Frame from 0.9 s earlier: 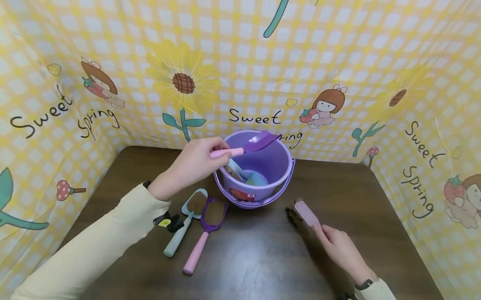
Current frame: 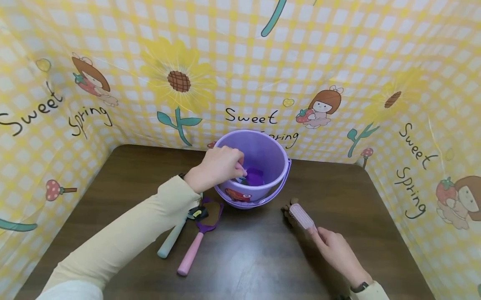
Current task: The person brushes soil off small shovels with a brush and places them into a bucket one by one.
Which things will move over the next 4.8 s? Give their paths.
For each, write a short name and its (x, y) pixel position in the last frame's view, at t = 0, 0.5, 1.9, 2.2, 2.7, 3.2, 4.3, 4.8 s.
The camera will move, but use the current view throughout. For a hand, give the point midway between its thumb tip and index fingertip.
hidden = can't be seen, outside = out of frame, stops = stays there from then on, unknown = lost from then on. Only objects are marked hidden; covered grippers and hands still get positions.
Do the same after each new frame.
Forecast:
purple shovel with pink handle: (201, 232) (201, 232) (201, 232) (201, 232) (201, 232) (203, 232) (227, 237) (250, 232)
pink cleaning brush: (305, 219) (304, 219) (304, 218) (302, 219) (300, 221) (295, 222) (288, 225) (287, 224)
left hand: (235, 171) (235, 172) (208, 159) (195, 186) (194, 228) (192, 237) (212, 236) (230, 236)
right hand: (304, 235) (303, 234) (302, 233) (301, 233) (299, 236) (294, 237) (289, 240) (287, 240)

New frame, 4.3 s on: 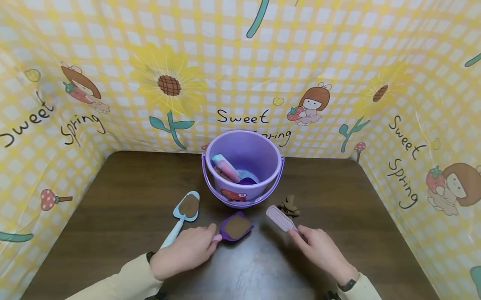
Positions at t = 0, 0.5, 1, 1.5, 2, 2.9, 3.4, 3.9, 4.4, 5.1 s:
purple shovel with pink handle: (222, 237) (245, 231) (259, 221) stops
left hand: (209, 237) (227, 236) (240, 227) (245, 225) stops

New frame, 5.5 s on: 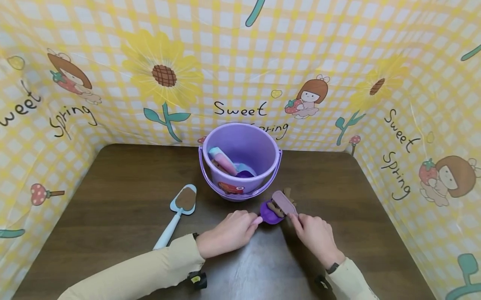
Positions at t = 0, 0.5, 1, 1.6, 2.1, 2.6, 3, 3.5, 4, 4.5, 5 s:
pink cleaning brush: (288, 207) (283, 206) (289, 200) (291, 200) (298, 197) (291, 203) (278, 212) (291, 203) (291, 203) (281, 210) (297, 199)
right hand: (287, 221) (286, 222) (289, 218) (293, 217) (297, 214) (292, 217) (282, 226) (291, 219) (292, 219) (284, 223) (298, 216)

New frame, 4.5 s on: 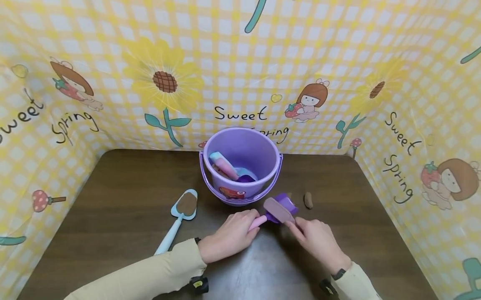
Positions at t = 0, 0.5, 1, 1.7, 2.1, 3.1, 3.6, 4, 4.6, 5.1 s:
pink cleaning brush: (283, 214) (298, 203) (307, 201) (293, 209) (286, 210) (294, 206) (285, 213) (298, 205) stops
right hand: (286, 227) (300, 220) (306, 219) (295, 226) (288, 228) (292, 223) (288, 229) (295, 223) (292, 227) (295, 221)

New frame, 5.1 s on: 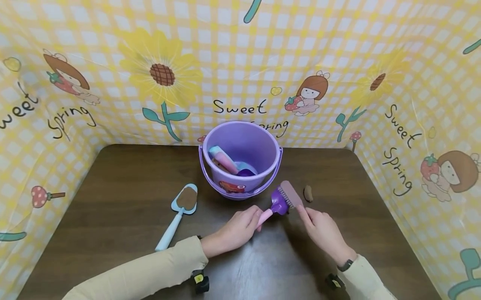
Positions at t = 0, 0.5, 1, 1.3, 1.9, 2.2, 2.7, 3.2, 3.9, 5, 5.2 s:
purple shovel with pink handle: (273, 210) (268, 210) (267, 210) (268, 211) (272, 200) (249, 169) (237, 157) (236, 170) stops
pink cleaning brush: (294, 198) (304, 191) (285, 209) (295, 206) (315, 194) (316, 195) (315, 198) (313, 197) (311, 197) (308, 199) (306, 198)
left hand: (254, 215) (252, 216) (250, 217) (251, 216) (252, 206) (233, 176) (223, 162) (227, 166) (224, 163) (174, 217) (174, 222)
right hand: (295, 215) (301, 210) (288, 222) (297, 220) (314, 210) (315, 212) (314, 213) (313, 212) (311, 213) (308, 214) (307, 214)

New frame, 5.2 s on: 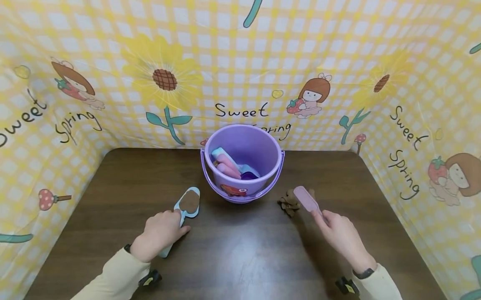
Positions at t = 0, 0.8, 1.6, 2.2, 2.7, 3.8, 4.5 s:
light blue shovel: (182, 217) (189, 221) (238, 226) (266, 217) (274, 209) (276, 208) (277, 207)
pink cleaning brush: (309, 202) (308, 203) (305, 207) (300, 208) (293, 210) (298, 206) (301, 203)
left hand: (176, 224) (176, 226) (223, 230) (246, 224) (260, 215) (264, 215) (265, 216)
right hand: (310, 218) (309, 219) (305, 222) (301, 223) (294, 226) (298, 223) (298, 222)

